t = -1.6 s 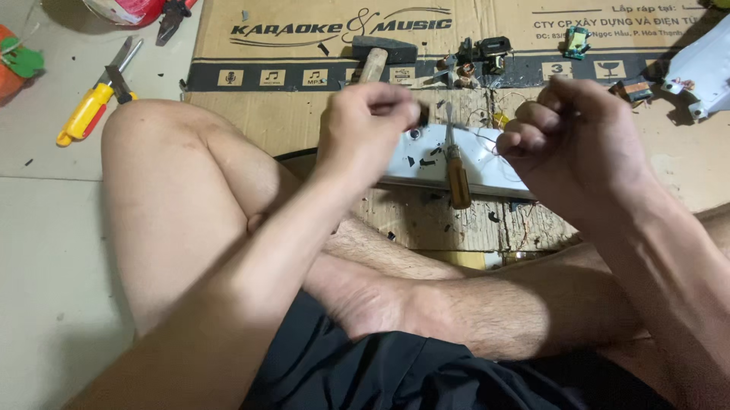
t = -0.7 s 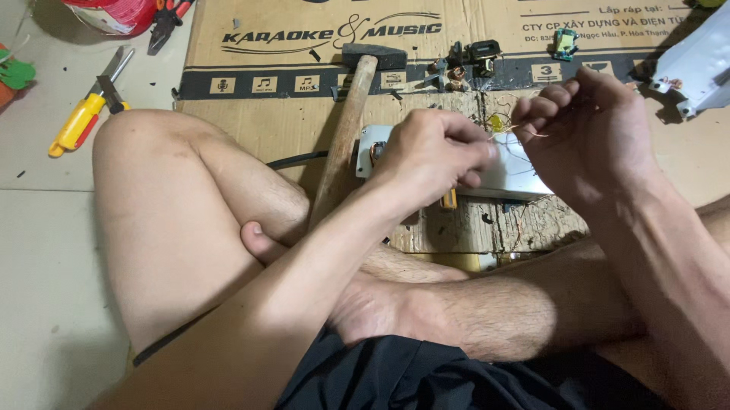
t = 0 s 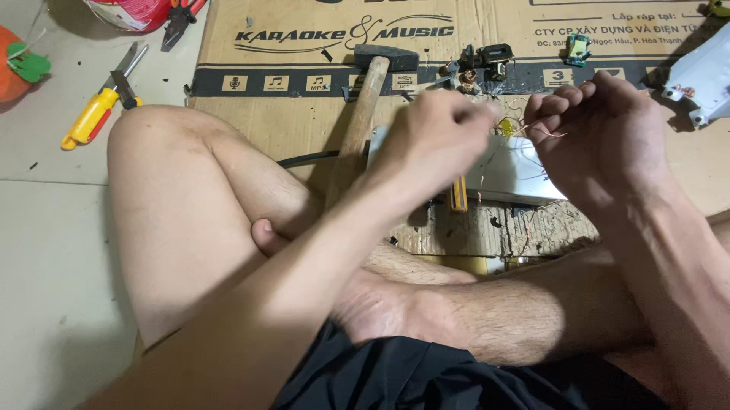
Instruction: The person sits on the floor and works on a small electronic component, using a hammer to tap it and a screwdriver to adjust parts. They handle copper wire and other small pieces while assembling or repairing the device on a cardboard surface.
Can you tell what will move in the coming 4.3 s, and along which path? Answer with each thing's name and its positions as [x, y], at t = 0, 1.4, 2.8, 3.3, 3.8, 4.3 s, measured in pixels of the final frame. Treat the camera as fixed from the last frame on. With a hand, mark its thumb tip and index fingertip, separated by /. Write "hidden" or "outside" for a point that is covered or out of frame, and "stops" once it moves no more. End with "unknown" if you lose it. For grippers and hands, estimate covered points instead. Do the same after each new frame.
small copper-wound ring coil: hidden [389, 158] [462, 140] [457, 147] [461, 148] [471, 135]
loose strand of copper wire: [527, 130] [527, 124] [528, 115] stops
left hand: [496, 112]/[486, 119] [392, 182]/[384, 155] [456, 141]/[454, 145] [443, 147]/[444, 152] [450, 138]/[438, 151] [466, 141]/[464, 120]
right hand: [592, 77]/[591, 97] [536, 94]/[577, 138] [468, 144]/[472, 166] [464, 149]/[464, 165] [468, 141]/[463, 157] [471, 157]/[478, 126]

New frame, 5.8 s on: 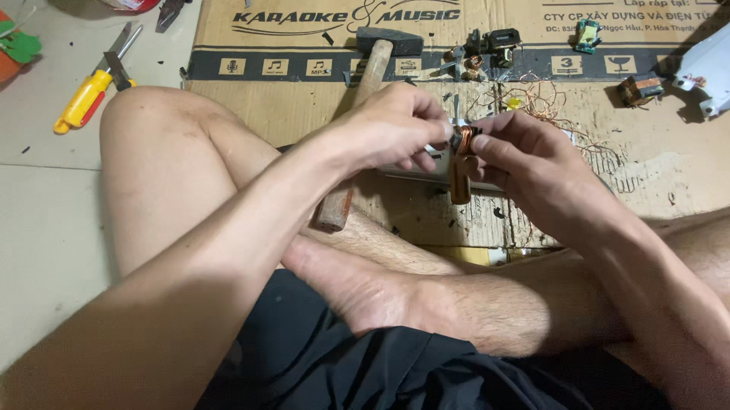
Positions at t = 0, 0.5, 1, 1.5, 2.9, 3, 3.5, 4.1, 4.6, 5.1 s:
small copper-wound ring coil: [464, 139] [460, 143] [462, 138] [472, 136] [481, 139] [480, 140] [485, 136] [483, 136] [424, 88] [463, 110]
black plastic coil base: [474, 133] [476, 132] [478, 131] [479, 130] [492, 144] [491, 144] [497, 136] [498, 138] [517, 112] [498, 75]
left hand: [454, 132]/[451, 137] [453, 143]/[454, 148] [448, 130]/[450, 142] [464, 141]/[462, 139] [477, 146]/[472, 120] [482, 160]/[472, 138] [473, 157]/[484, 122] [464, 116]/[464, 117] [421, 105]/[406, 101] [448, 115]/[449, 116]
right hand: [481, 143]/[472, 136] [464, 155]/[469, 139] [482, 146]/[481, 132] [481, 145]/[491, 125] [502, 125]/[484, 132] [500, 124]/[488, 131] [507, 116]/[491, 128] [509, 114]/[500, 140] [552, 97]/[519, 103] [510, 107]/[487, 109]

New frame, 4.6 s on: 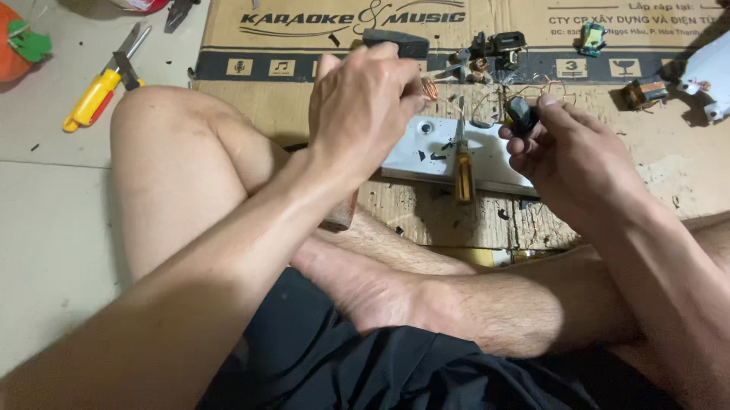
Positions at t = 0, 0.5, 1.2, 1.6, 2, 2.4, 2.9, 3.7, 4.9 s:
small copper-wound ring coil: [428, 89] [466, 111] [473, 141] [469, 117] [472, 128] [478, 136] [467, 114] stops
black plastic coil base: [519, 114] [501, 76] stops
left hand: [424, 106]/[409, 102] [451, 116]/[452, 117] [472, 132]/[475, 131] [460, 108]/[467, 100] [459, 125]/[469, 109] [474, 121]/[488, 117] [384, 137]/[376, 88] [309, 89]/[323, 102] [474, 133]/[470, 108]
right hand: [554, 99]/[522, 105] [512, 109]/[490, 111] [483, 132]/[479, 147] [503, 127]/[492, 141] [490, 130]/[479, 132] [494, 126]/[487, 134] [484, 109]/[478, 118] [490, 112]/[483, 119] [504, 104]/[496, 113]

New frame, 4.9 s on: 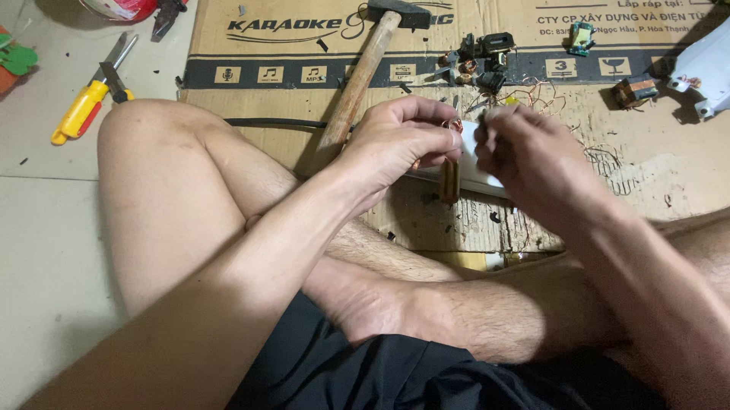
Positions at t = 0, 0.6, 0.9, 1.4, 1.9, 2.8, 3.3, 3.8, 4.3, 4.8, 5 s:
small copper-wound ring coil: [453, 128] [460, 147] [462, 138] [472, 130] [465, 146] [467, 143] [466, 140] [471, 141] [470, 139] [468, 152] [469, 154]
left hand: [461, 145]/[458, 119] [464, 156]/[460, 144] [453, 141]/[444, 133] [476, 142]/[478, 145] [460, 149]/[457, 146] [457, 152]/[452, 161] [453, 157]/[447, 167] [466, 148]/[468, 160] [473, 136]/[467, 149] [460, 141]/[459, 150] [463, 155]/[460, 157]
right hand: [491, 114]/[483, 123] [468, 157]/[469, 150] [478, 136]/[477, 138] [488, 135]/[488, 126] [488, 133]/[478, 141] [473, 142]/[482, 148] [484, 126]/[501, 135] [472, 145]/[466, 146] [473, 141]/[475, 144] [470, 134]/[467, 144] [473, 146]/[478, 144]

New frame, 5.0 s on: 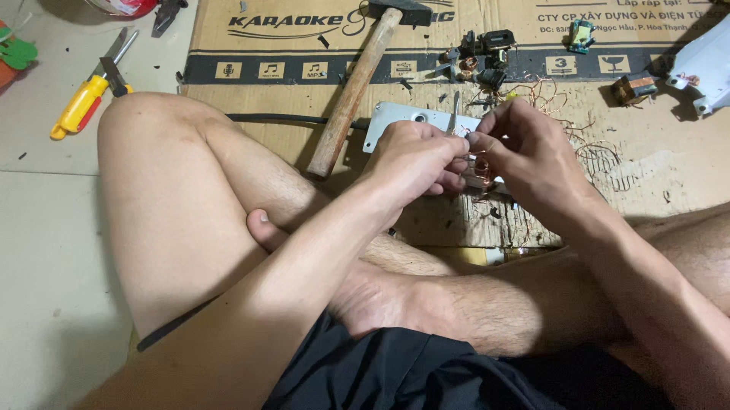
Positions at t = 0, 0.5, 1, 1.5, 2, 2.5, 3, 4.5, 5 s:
small copper-wound ring coil: [472, 148] [464, 143] [469, 141] [474, 138] [467, 147] [453, 153] [460, 153] [467, 131] [468, 131]
left hand: [467, 148]/[463, 150] [461, 151]/[460, 157] [446, 159]/[461, 158] [468, 135]/[469, 148] [459, 130]/[467, 125] [447, 134]/[456, 130] [451, 143]/[460, 144] [450, 122]/[451, 110] [453, 129]/[453, 114]
right hand: [477, 140]/[481, 138] [473, 141]/[472, 157] [480, 153]/[474, 164] [483, 145]/[478, 150] [508, 116]/[490, 138] [469, 149]/[470, 150] [464, 157]/[469, 155] [499, 112]/[507, 108] [492, 123]/[510, 125]

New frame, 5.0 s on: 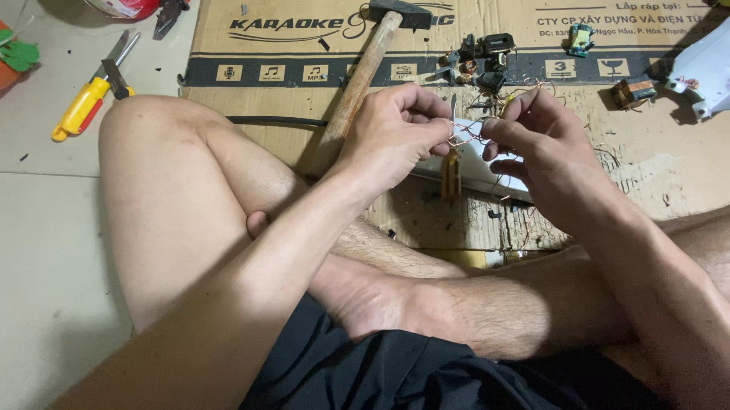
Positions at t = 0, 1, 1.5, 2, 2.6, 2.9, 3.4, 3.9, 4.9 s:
small copper-wound ring coil: [465, 132] [454, 143] [459, 137] [467, 132] [463, 144] [470, 153] [464, 137] [459, 142] [456, 143]
left hand: [451, 130]/[451, 116] [448, 140]/[447, 127] [422, 129]/[436, 93] [456, 134]/[459, 133] [451, 137]/[459, 131] [481, 128]/[450, 145] [455, 137]/[456, 138] [453, 138]/[454, 140] [452, 134]/[448, 140]
right hand: [489, 125]/[507, 126] [473, 132]/[473, 144] [477, 136]/[473, 133] [484, 126]/[489, 113] [467, 156]/[472, 135] [478, 147]/[481, 149] [482, 122]/[469, 130] [464, 136]/[461, 117] [493, 116]/[493, 94]

